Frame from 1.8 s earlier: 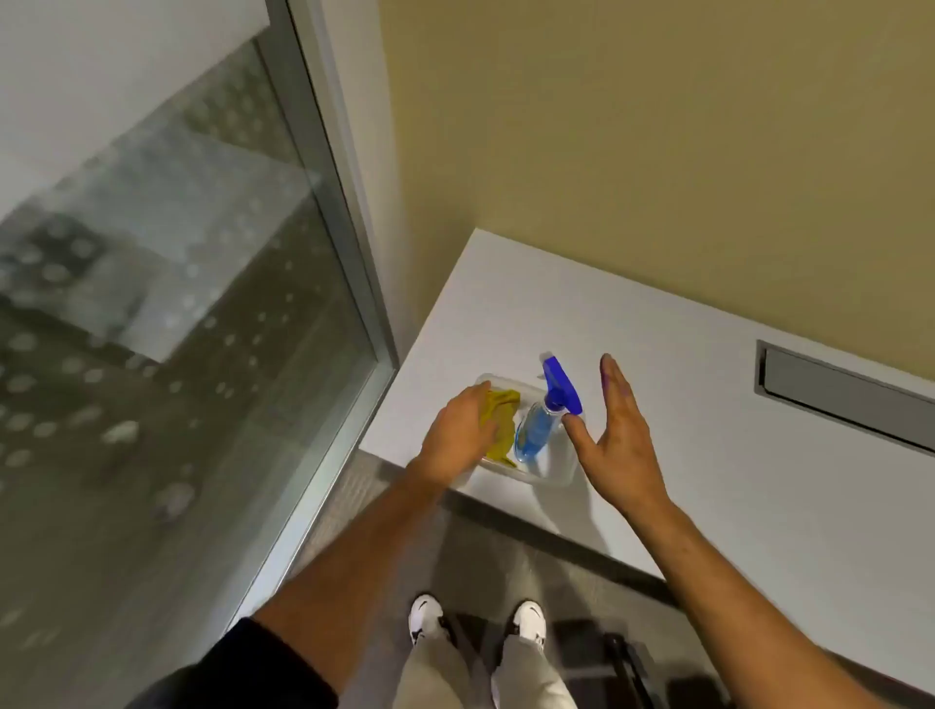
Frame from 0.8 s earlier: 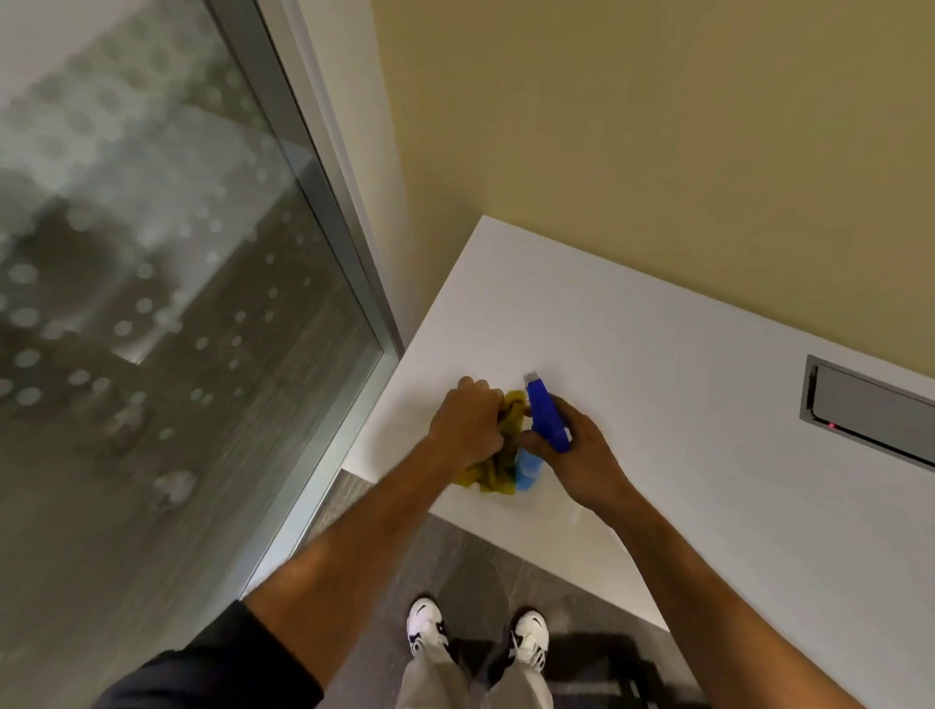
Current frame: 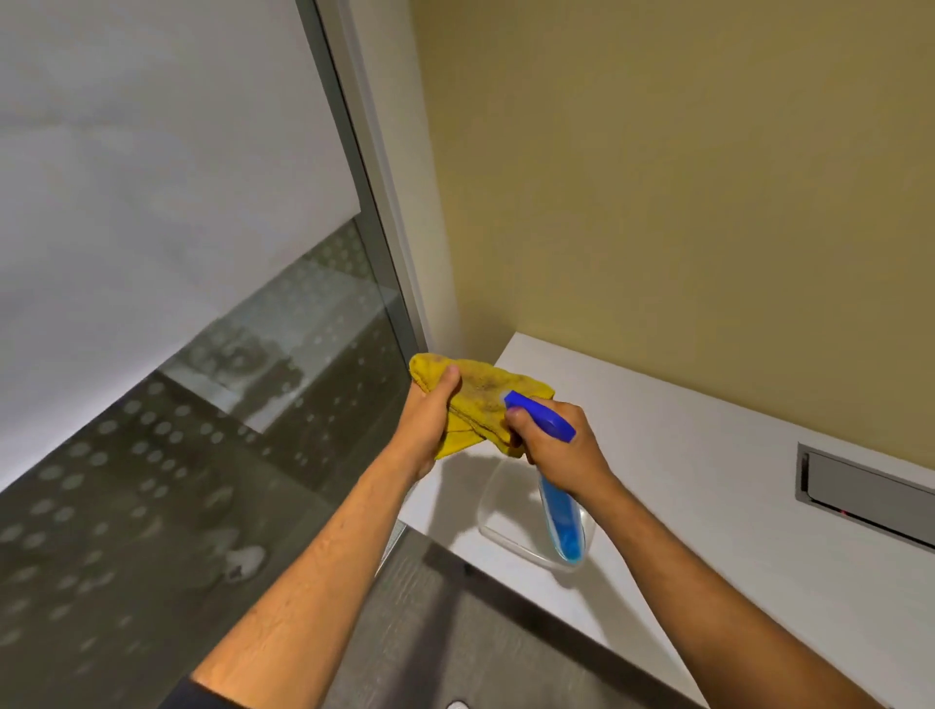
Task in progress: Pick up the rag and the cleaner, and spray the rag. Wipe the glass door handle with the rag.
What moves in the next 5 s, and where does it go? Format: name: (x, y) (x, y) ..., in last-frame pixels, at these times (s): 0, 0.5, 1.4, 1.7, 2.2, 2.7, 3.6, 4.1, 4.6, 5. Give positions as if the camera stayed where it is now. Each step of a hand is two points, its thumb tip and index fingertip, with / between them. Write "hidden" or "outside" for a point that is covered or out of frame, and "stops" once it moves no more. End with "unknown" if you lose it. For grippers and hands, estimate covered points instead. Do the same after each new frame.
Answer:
yellow rag: (476, 401) (454, 403) (399, 415) (426, 455) (438, 495) (371, 550) outside outside outside outside
blue spray cleaner bottle: (555, 482) (579, 493) (567, 490) (562, 497) (553, 505) (551, 537) hidden hidden hidden hidden
left hand: (457, 368)/(472, 377) (423, 366)/(433, 368) (361, 377)/(369, 378) (397, 419)/(396, 422) (416, 467)/(412, 469) (347, 517)/(334, 496) outside unknown
right hand: (511, 409)/(512, 432) (532, 398)/(525, 423) (523, 413)/(517, 417) (529, 458)/(533, 437) (530, 491)/(542, 460) (419, 509)/(422, 456) outside outside outside outside

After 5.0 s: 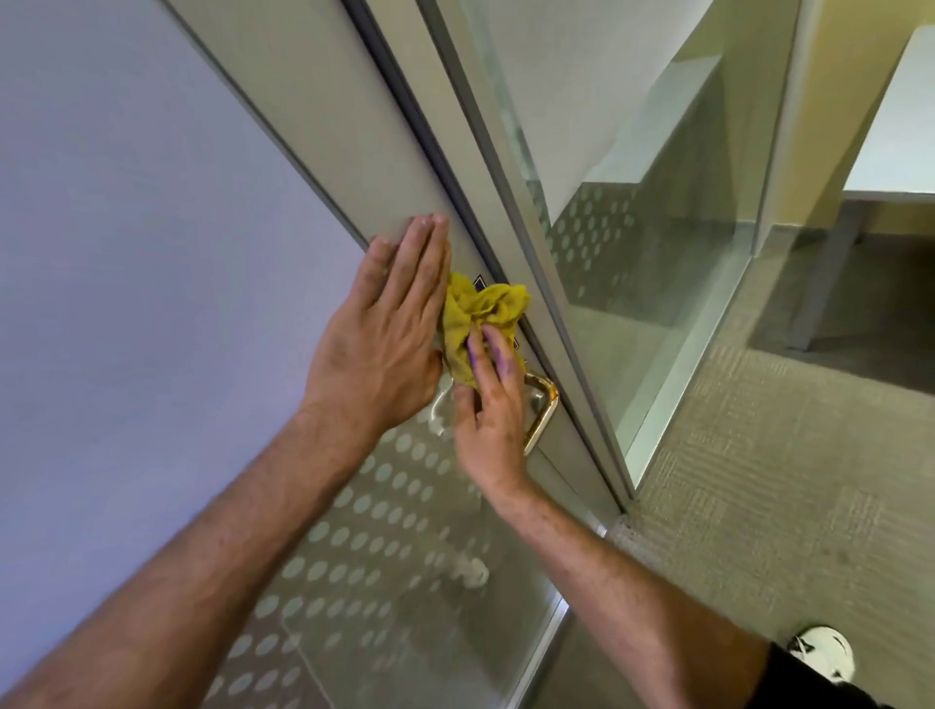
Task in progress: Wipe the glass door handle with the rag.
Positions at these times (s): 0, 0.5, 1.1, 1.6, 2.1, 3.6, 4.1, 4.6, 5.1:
yellow rag: (479, 319) (491, 299) (518, 377) (519, 405) (536, 414) (495, 460) (510, 465) (537, 387) (529, 395)
left hand: (450, 330)/(444, 229) (450, 356)/(442, 227) (455, 357)/(441, 228) (452, 358)/(442, 231) (452, 358)/(442, 231) (451, 354)/(443, 233) stops
right hand: (459, 383)/(475, 326) (493, 351)/(486, 308) (526, 392)/(523, 387) (516, 437)/(527, 396) (504, 439)/(510, 415) (529, 453)/(495, 442) (546, 446)/(523, 440) (517, 435)/(516, 400) (469, 442)/(478, 391)

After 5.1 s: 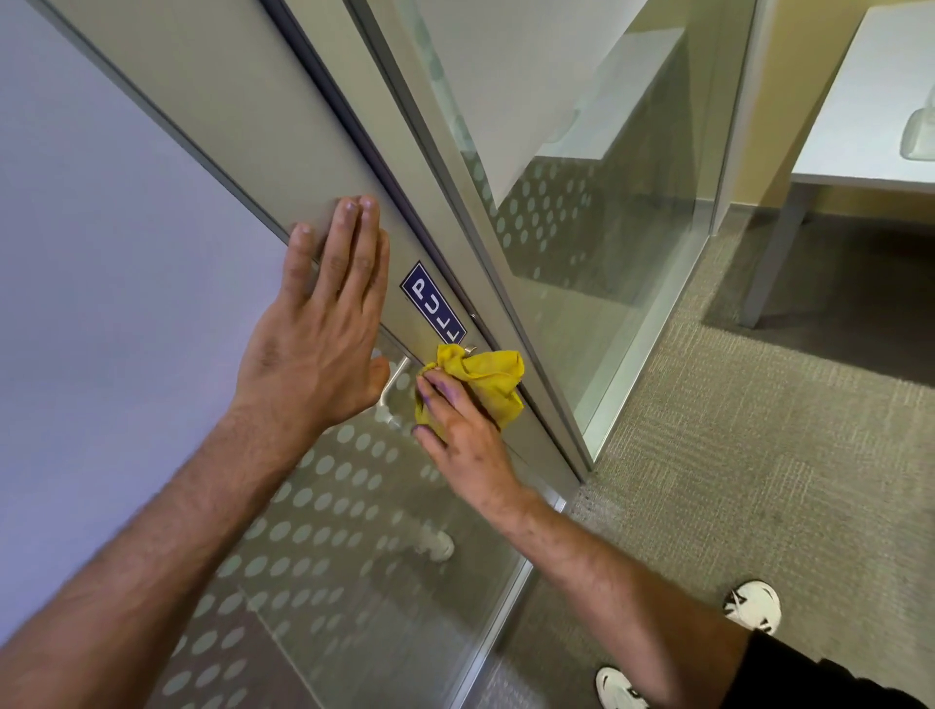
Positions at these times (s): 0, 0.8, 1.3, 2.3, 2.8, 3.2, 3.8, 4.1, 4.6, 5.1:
yellow rag: (475, 383) (472, 369) (457, 372) (533, 361) (420, 355) (465, 364) (468, 365) (413, 402) (434, 418) (578, 465)
left hand: (392, 342)/(372, 216) (390, 340)/(372, 217) (389, 341)/(372, 216) (388, 339)/(370, 217) (400, 322)/(370, 218) (384, 346)/(368, 221) (430, 384)/(382, 257) (419, 421)/(384, 336) (385, 398)/(375, 358) (530, 429)/(532, 398)
right hand: (413, 432)/(424, 380) (462, 383)/(461, 364) (459, 382)/(456, 367) (542, 381)/(518, 369) (415, 387)/(425, 325) (488, 394)/(471, 357) (466, 368)/(454, 331) (394, 389)/(378, 327) (452, 388)/(504, 295) (593, 448)/(550, 340)

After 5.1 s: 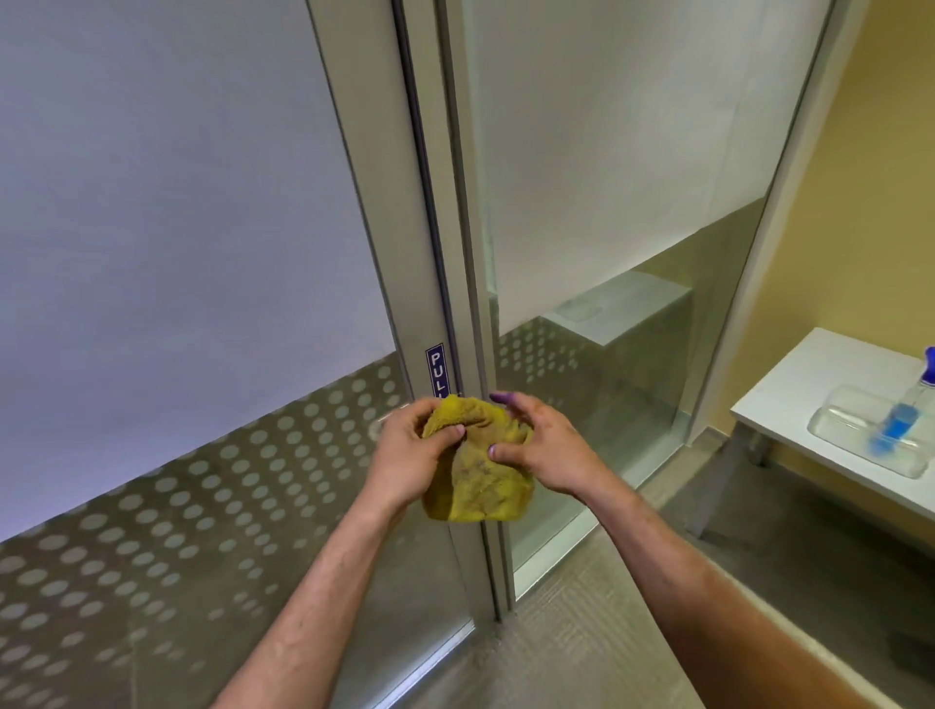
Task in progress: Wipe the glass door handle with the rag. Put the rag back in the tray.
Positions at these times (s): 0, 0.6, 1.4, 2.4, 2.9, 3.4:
yellow rag: (476, 460) (554, 498) (697, 361) (861, 324) (881, 350) (854, 388)
left hand: (460, 430)/(467, 412) (531, 428)/(538, 421) (669, 365)/(677, 376) (819, 316)/(843, 289) (856, 372)/(870, 358) (860, 389)/(848, 390)
right hand: (487, 454)/(489, 396) (558, 450)/(556, 435) (717, 347)/(710, 323) (917, 299)/(899, 312) (901, 328)/(889, 327) (869, 385)/(865, 384)

